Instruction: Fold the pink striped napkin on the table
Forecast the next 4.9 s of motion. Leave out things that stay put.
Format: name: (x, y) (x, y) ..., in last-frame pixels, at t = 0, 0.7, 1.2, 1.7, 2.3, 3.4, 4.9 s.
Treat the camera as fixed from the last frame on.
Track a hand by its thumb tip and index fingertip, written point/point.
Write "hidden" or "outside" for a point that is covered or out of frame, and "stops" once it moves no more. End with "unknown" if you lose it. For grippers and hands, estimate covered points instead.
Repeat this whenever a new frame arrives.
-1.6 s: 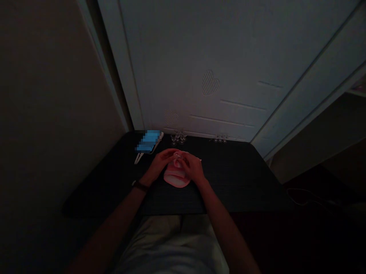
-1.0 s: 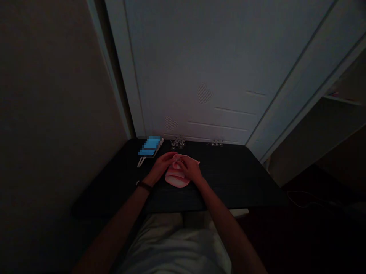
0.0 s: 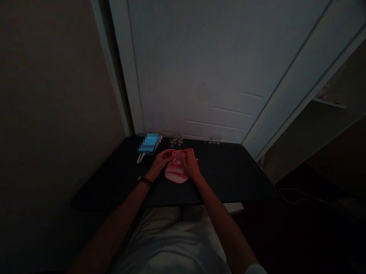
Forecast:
left hand: (176, 157)/(176, 152) (172, 154)/(171, 148) (170, 153)/(170, 149) (171, 153)/(171, 149) (171, 153)/(171, 149) (170, 153)/(171, 148) (171, 156)/(171, 148)
right hand: (182, 158)/(182, 153) (181, 158)/(182, 155) (180, 160)/(181, 157) stops

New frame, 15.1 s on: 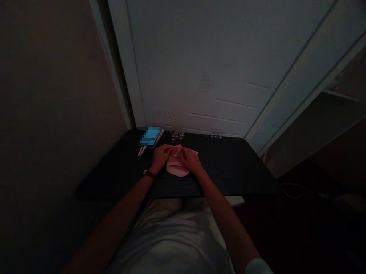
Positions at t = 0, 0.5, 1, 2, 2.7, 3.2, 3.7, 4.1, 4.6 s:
right hand: (179, 156)/(180, 154) (179, 155)/(182, 153) (180, 155)/(183, 154) (184, 154)/(182, 153) (182, 153)/(181, 152) (182, 153)/(181, 153) (179, 155)/(182, 143) (180, 153)/(180, 151) (181, 155)/(180, 150)

